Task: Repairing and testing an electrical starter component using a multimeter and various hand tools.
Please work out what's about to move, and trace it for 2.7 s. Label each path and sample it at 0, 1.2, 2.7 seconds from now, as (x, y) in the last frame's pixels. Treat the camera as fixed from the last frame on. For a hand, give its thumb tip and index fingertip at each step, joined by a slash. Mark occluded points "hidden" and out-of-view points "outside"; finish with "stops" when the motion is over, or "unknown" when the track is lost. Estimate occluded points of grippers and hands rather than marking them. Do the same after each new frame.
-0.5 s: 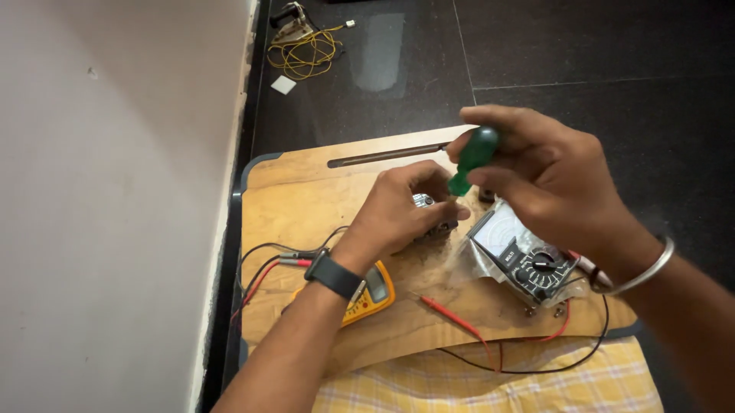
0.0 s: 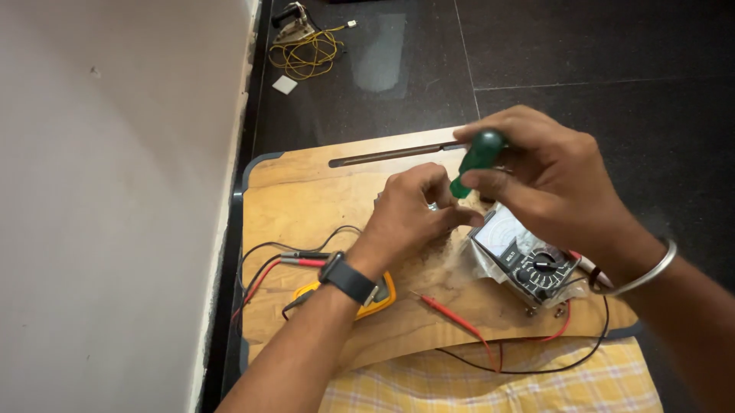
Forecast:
green-handled screwdriver: (473, 168) (464, 172) (487, 174)
left hand: (479, 220)/(440, 207) (446, 214)/(461, 203) (467, 217)/(474, 190)

